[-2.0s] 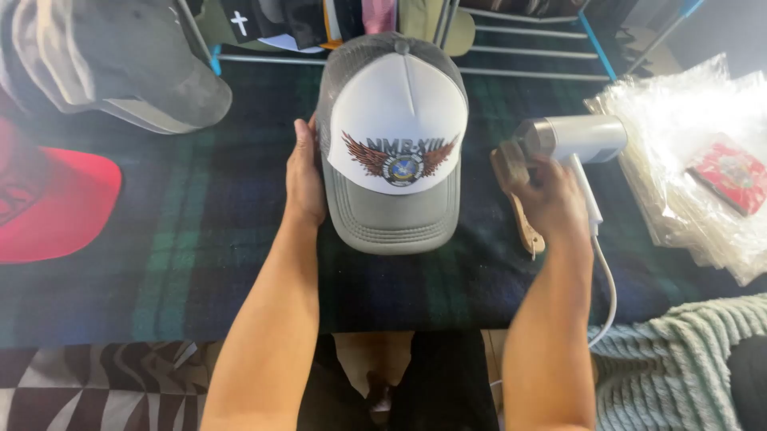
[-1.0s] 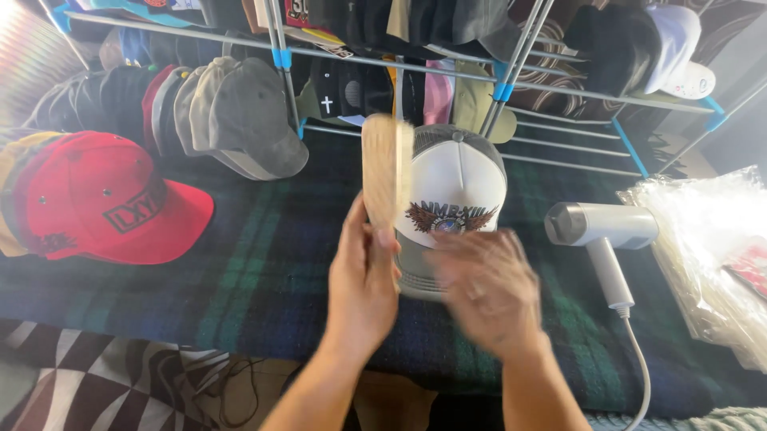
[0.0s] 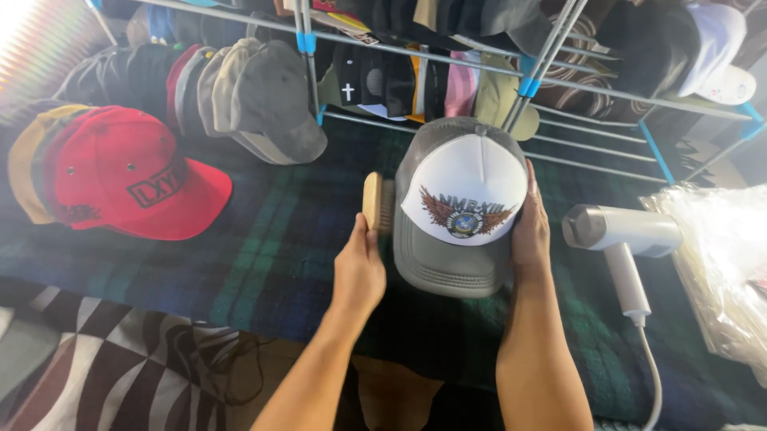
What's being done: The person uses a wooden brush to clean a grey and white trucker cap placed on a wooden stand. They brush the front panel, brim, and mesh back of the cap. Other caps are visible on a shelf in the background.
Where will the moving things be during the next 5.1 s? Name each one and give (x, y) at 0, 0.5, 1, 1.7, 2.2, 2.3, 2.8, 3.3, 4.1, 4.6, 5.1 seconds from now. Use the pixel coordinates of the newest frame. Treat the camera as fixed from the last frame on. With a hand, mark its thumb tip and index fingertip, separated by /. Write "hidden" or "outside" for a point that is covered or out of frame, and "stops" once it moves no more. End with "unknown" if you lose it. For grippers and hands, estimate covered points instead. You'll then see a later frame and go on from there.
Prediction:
wooden brush: (375, 211) (482, 143) (361, 166) (376, 195) (396, 142) (375, 204) (367, 212) (423, 251) (409, 237) (412, 273) (546, 273)
left hand: (373, 235)/(360, 217) (459, 168)/(464, 136) (357, 185)/(346, 169) (372, 202)/(363, 192) (385, 148)/(376, 161) (364, 201)/(356, 210) (365, 238)/(347, 214) (430, 292)/(403, 268) (399, 265)/(400, 241) (350, 263)/(390, 250) (391, 264)/(398, 252)
right hand: (536, 195)/(529, 167) (533, 196)/(530, 167) (534, 194)/(527, 168) (534, 193)/(528, 167) (534, 199)/(528, 172) (534, 197)/(527, 171) (537, 194)/(524, 175) (456, 319)/(460, 286) (435, 267)/(443, 249) (449, 302)/(438, 276) (561, 326)/(569, 300)

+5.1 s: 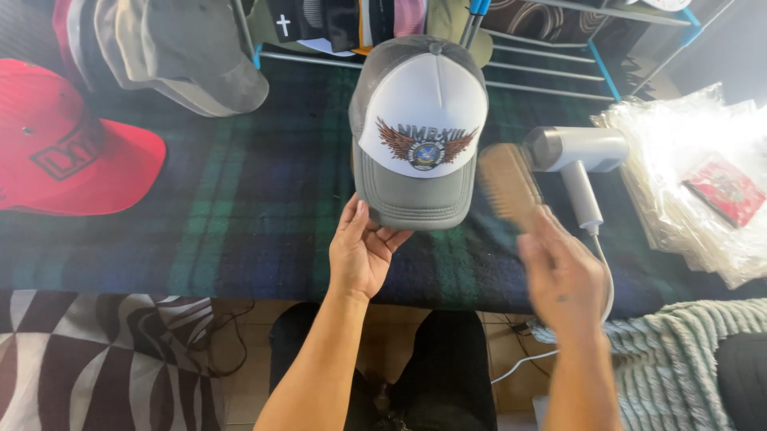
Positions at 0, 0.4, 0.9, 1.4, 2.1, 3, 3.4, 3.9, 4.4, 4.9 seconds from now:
wooden brush: (513, 192) (545, 189) (534, 95) (509, 34) (501, 154) (549, 135) (506, 110) (509, 129) (523, 125) (498, 38)
left hand: (359, 206)/(365, 192) (362, 203)/(367, 188) (364, 205)/(376, 202) (364, 209)/(376, 206) (360, 212)/(371, 212) (365, 210)/(375, 216) (366, 209)/(374, 213) (367, 210)/(377, 213) (363, 196)/(357, 190) (363, 184)/(363, 178)
right hand: (530, 240)/(536, 215) (549, 230)/(560, 211) (542, 148)/(560, 120) (535, 104)/(547, 67) (522, 188)/(528, 167) (556, 179)/(560, 164) (525, 127)/(518, 127) (516, 180)/(514, 160) (521, 172)/(526, 154) (524, 84)/(523, 72)

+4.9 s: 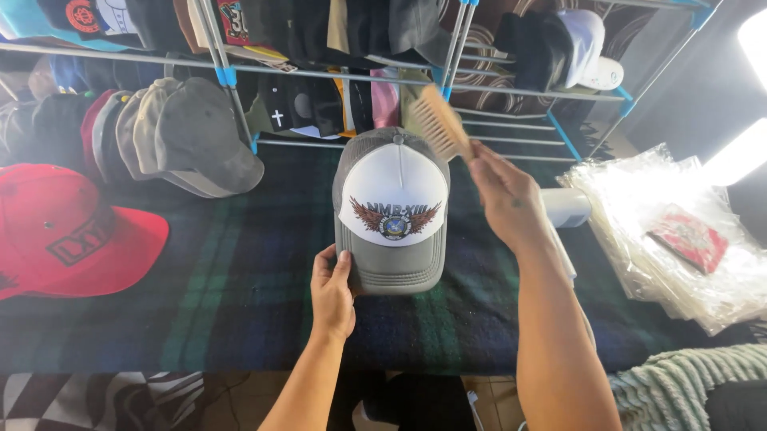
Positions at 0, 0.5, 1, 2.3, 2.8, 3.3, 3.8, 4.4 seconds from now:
wooden brush: (446, 128) (457, 195) (466, 207) (458, 213) (469, 207) (419, 295) (414, 297) (424, 278)
left hand: (343, 252)/(343, 246) (343, 253)/(342, 246) (341, 254)/(342, 248) (344, 254)/(346, 248) (340, 256)/(341, 250) (342, 253)/(344, 250) (340, 266)/(355, 265) (343, 271)/(357, 273)
right hand: (470, 163)/(472, 152) (464, 214)/(461, 206) (467, 254)/(473, 234) (475, 225)/(457, 209) (471, 253)/(476, 230) (443, 349)/(440, 316) (448, 343)/(442, 322) (455, 326)/(452, 299)

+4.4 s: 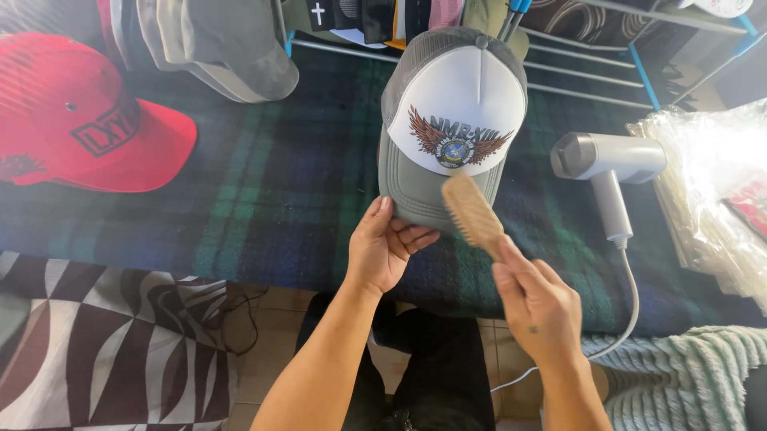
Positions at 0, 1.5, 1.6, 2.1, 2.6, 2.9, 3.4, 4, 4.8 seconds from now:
wooden brush: (476, 217) (526, 184) (605, 174) (576, 84) (551, 83) (531, 60) (523, 154) (555, 157) (431, 36)
left hand: (386, 199)/(401, 203) (390, 208)/(400, 206) (394, 207)/(402, 208) (391, 207)/(400, 206) (390, 207)/(399, 206) (391, 210)/(399, 211) (391, 208)/(399, 208) (394, 228)/(397, 227) (414, 65)/(415, 50)
right hand: (503, 272)/(505, 243) (569, 210)/(565, 208) (625, 208)/(627, 185) (589, 138)/(594, 103) (581, 100)/(577, 91) (534, 119)/(537, 104) (528, 183)/(527, 171) (529, 219)/(548, 211) (516, 103)/(533, 75)

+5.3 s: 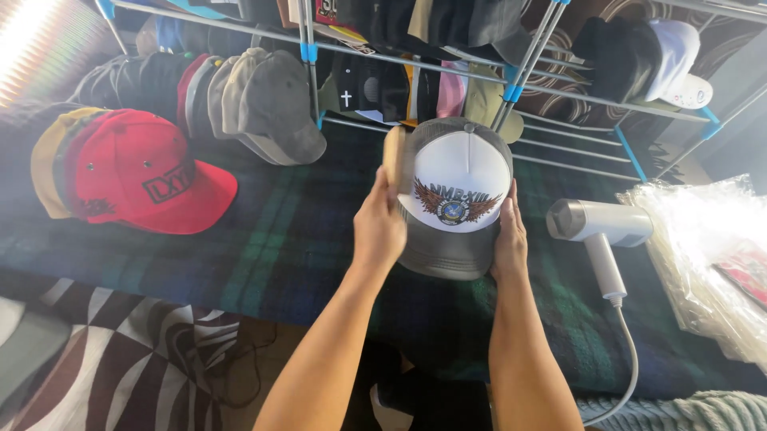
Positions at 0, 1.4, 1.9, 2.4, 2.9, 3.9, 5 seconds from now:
wooden brush: (394, 165) (374, 206) (385, 166) (380, 159) (471, 109) (383, 228) (397, 216)
left hand: (390, 195)/(380, 169) (372, 204)/(366, 222) (384, 189)/(372, 173) (376, 180)/(366, 159) (451, 116)/(458, 114) (380, 246)/(367, 230) (405, 272)/(400, 245)
right hand: (504, 204)/(509, 181) (515, 195)/(518, 171) (515, 198)/(519, 177) (513, 201)/(517, 181) (509, 200)/(514, 180) (513, 203)/(515, 183) (432, 230)/(421, 217)

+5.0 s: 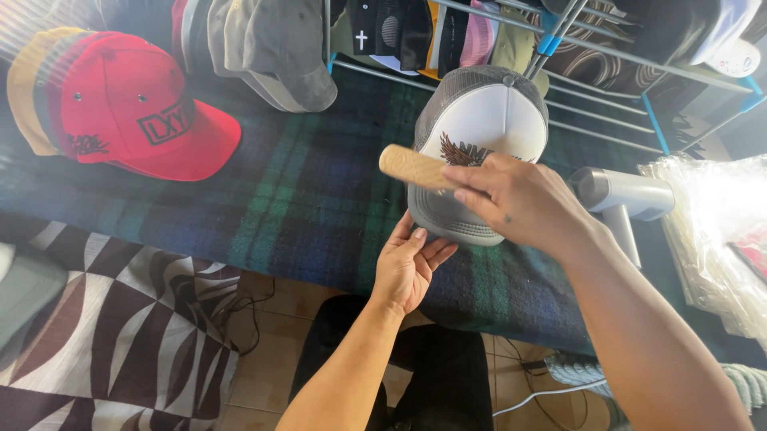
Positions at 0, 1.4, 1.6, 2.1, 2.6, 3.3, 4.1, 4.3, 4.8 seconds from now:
wooden brush: (425, 171) (478, 215) (495, 248) (537, 252) (446, 298) (478, 197) (604, 189) (466, 189) (566, 118)
left hand: (423, 232)/(418, 204) (411, 234)/(413, 211) (417, 222)/(418, 208) (412, 221)/(416, 212) (418, 222)/(412, 218) (419, 216)/(419, 216) stops
right hand: (463, 189)/(451, 174) (516, 241)/(508, 231) (532, 280)/(523, 260) (565, 282)/(562, 287) (488, 323)/(476, 297) (518, 216)/(511, 210) (600, 233)/(614, 212) (501, 219)/(499, 218) (575, 166)/(575, 149)

